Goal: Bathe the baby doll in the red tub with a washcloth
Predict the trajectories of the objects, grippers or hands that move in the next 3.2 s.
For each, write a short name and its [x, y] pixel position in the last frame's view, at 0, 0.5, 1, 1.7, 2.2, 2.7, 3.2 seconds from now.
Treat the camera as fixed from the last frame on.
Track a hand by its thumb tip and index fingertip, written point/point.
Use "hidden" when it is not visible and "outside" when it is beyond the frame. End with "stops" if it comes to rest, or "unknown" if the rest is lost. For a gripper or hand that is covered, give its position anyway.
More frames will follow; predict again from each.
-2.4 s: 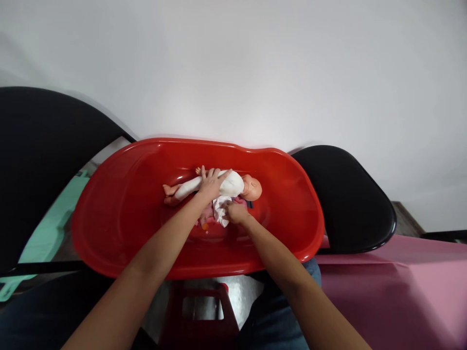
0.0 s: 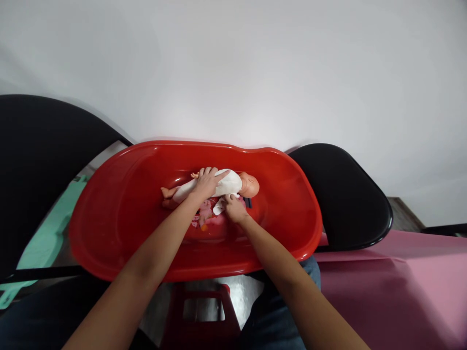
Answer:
white washcloth with yellow print: [221, 205] [228, 204] [230, 196] [232, 182] [226, 191] [222, 197] [219, 197]
left hand: [218, 182]/[228, 170] [219, 182]/[225, 167] [218, 182]/[224, 169] [218, 183]/[223, 169] [214, 182]/[224, 169] [218, 182]/[227, 169] [217, 198]/[228, 186]
right hand: [225, 205]/[221, 204] [230, 201]/[233, 200] unknown

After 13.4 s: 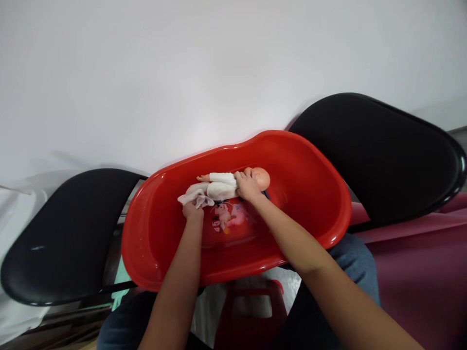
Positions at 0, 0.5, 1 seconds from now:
white washcloth with yellow print: [196, 196] [212, 185] [202, 196]
left hand: [196, 191]/[197, 189] [216, 185]/[212, 171] [220, 187]/[219, 183]

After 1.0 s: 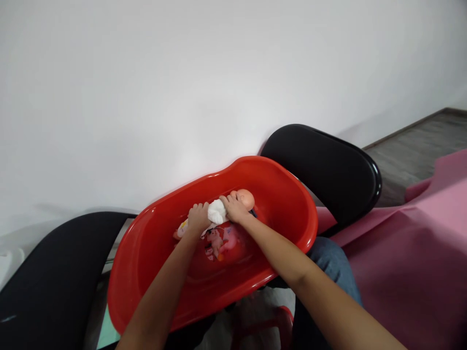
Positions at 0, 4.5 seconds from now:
baby doll in white outfit: [217, 212] [208, 267]
left hand: [208, 212]/[207, 209] [164, 240]/[147, 218]
right hand: [229, 210]/[221, 198] [215, 224]/[215, 217]

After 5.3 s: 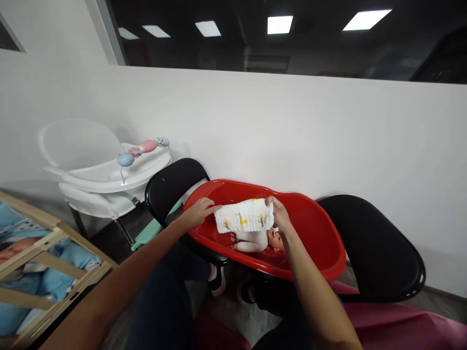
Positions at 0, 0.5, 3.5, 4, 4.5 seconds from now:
baby doll in white outfit: [252, 240] [252, 240] hidden hidden [247, 221]
white washcloth with yellow print: [244, 216] [248, 229] [260, 217] [263, 218] [269, 211]
left hand: [211, 211]/[222, 206] [247, 222]/[246, 220] unknown
right hand: [263, 206]/[268, 206] [256, 208]/[254, 211] [259, 214]/[263, 216] [262, 214]/[263, 220] [269, 209]/[267, 211]

